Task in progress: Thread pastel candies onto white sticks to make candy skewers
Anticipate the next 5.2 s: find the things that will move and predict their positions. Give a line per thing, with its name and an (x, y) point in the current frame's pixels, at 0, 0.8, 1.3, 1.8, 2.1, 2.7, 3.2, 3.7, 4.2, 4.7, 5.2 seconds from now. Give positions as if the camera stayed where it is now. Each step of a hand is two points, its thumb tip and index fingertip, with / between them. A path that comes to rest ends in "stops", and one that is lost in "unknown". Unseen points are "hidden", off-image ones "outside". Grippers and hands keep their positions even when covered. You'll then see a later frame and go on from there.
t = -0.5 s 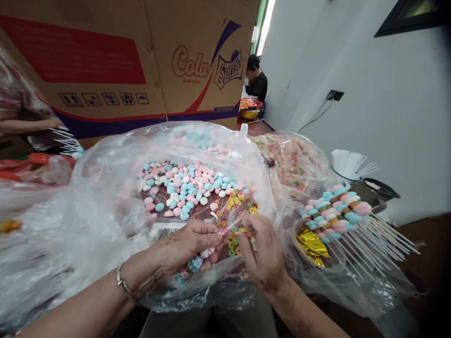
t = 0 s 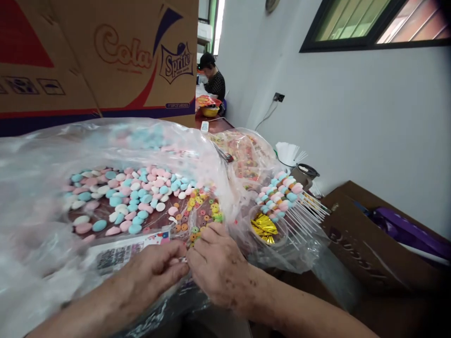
wrapped candy skewer: (166, 274) (167, 264) (167, 266) (169, 266) (187, 269) (174, 264) (156, 293) (154, 291) (161, 268) (164, 267) (151, 281)
gold twist tie: hidden hidden hidden hidden (226, 219) (182, 235) (184, 247) (187, 262) (178, 234) (176, 234) (179, 222)
left hand: (187, 266)/(181, 273) (186, 245)/(179, 259) (185, 247)/(179, 260) (188, 247)/(181, 258) (202, 248)/(195, 255) (186, 237)/(180, 246) (182, 282)/(189, 285) (182, 280)/(190, 275) (179, 237)/(174, 236) (179, 234)/(170, 241) (179, 269)/(186, 268)
right hand: (189, 264)/(192, 267) (266, 220)/(262, 221) (267, 220)/(262, 221) (269, 218)/(269, 224) (236, 219)/(233, 227) (192, 237)/(191, 254) (183, 267)/(185, 270) (185, 257)/(185, 261) (207, 216)/(198, 220) (189, 234)/(182, 243) (180, 260)/(181, 261)

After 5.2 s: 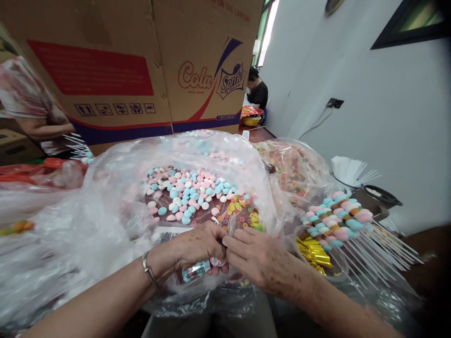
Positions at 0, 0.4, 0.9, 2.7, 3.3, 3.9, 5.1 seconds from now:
wrapped candy skewer: (204, 268) (202, 267) (224, 237) hidden hidden hidden hidden
gold twist tie: (229, 222) (231, 214) (233, 206) hidden hidden hidden hidden
printed clear candy wrapper: hidden hidden hidden (183, 244) (201, 245) (214, 237) (202, 244)
left hand: (227, 266)/(235, 267) (223, 268)/(231, 268) (232, 229)/(236, 233) (139, 252)/(145, 232) (209, 237)/(199, 246) (214, 245)/(219, 249) (209, 241)/(206, 256)
right hand: (228, 258)/(227, 259) (230, 262)/(228, 266) (237, 214)/(235, 223) (208, 224)/(203, 231) (221, 227)/(223, 238) (235, 229)/(251, 246) (347, 252)/(338, 241)

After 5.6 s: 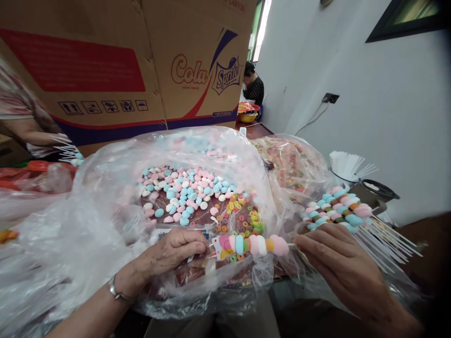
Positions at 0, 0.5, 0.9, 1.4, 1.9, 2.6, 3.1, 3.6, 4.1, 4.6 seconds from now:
printed clear candy wrapper: (197, 249) (198, 256) (199, 263) (201, 262) (201, 270) (204, 267) (210, 255) (198, 279) (198, 274) (201, 287)
pastel candy skewer: (252, 245) (225, 257) (210, 260) (206, 261) (204, 269) (204, 267) (210, 255) (198, 279) (198, 274) (201, 287)
right hand: (306, 246)/(292, 243) (277, 246)/(267, 249) (252, 250)/(254, 262) (244, 248)/(251, 260) (240, 245)/(248, 256) (242, 229)/(240, 237) (216, 248)/(221, 238) (220, 252)/(215, 243) (233, 241)/(226, 245) (228, 268)/(230, 268)

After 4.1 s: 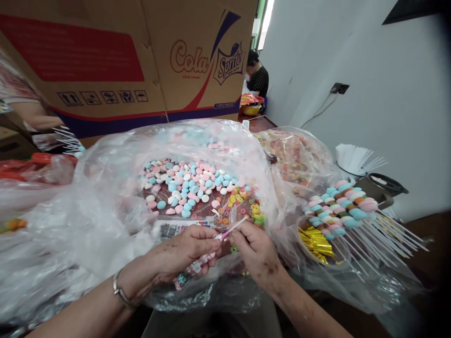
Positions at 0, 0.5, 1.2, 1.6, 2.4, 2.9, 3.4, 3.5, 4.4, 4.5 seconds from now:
printed clear candy wrapper: (199, 263) (203, 275) (201, 248) (201, 250) (207, 259) (211, 262) (214, 265) (214, 263) (197, 268) (207, 251)
pastel candy skewer: (199, 263) (203, 275) (201, 248) (201, 250) (207, 259) (211, 262) (214, 265) (214, 263) (197, 268) (207, 251)
gold twist tie: hidden hidden hidden hidden hidden (305, 212) (225, 232) (220, 232) hidden hidden
left hand: (229, 242)/(219, 254) (232, 261)/(223, 271) (222, 236)/(214, 250) (225, 237)/(217, 251) (230, 245)/(220, 258) (233, 243)/(224, 256) (233, 236)/(224, 240) (230, 235)/(224, 239) (218, 265)/(222, 265) (221, 239)/(223, 243)
right hand: (235, 232)/(227, 236) (230, 258)/(231, 258) (320, 236)/(315, 239) (329, 234)/(322, 238) (322, 240)/(317, 242) (314, 225)/(308, 229) (234, 237)/(230, 244) (231, 238)/(229, 240) (223, 259)/(224, 259) (230, 233)/(225, 236)

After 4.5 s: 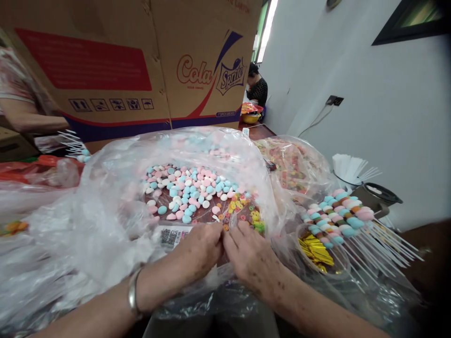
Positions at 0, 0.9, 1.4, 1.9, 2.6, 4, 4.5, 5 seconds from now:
printed clear candy wrapper: (208, 258) (204, 213) hidden hidden hidden hidden hidden hidden
pastel candy skewer: (208, 258) (204, 213) hidden hidden hidden hidden hidden hidden
printed clear candy wrapper: hidden hidden (183, 244) (183, 245) (199, 245) (218, 243) (207, 242) (199, 241)
pastel candy skewer: (351, 206) (351, 206) (351, 206) (351, 206) (351, 206) (351, 206) (351, 206) (305, 217)
left hand: (222, 245)/(224, 250) (212, 219)/(217, 215) unknown
right hand: (231, 239)/(225, 243) (200, 227)/(203, 238) (203, 235)/(198, 230) (203, 221)/(200, 228) (220, 225)/(222, 237) (253, 229)/(256, 246) (394, 234)/(387, 241) (343, 238)/(329, 230)

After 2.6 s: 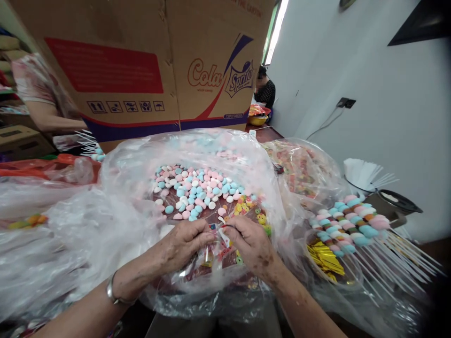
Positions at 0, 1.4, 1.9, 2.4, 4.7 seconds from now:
printed clear candy wrapper: (206, 246) (225, 245) (214, 243) (206, 242) (203, 259)
pastel candy skewer: (364, 212) (364, 212) (364, 213) (315, 223) (212, 257)
right hand: (227, 227)/(229, 239) (261, 232)/(264, 249) (413, 245)/(406, 253) (357, 247)/(342, 238) (262, 250)/(269, 266)

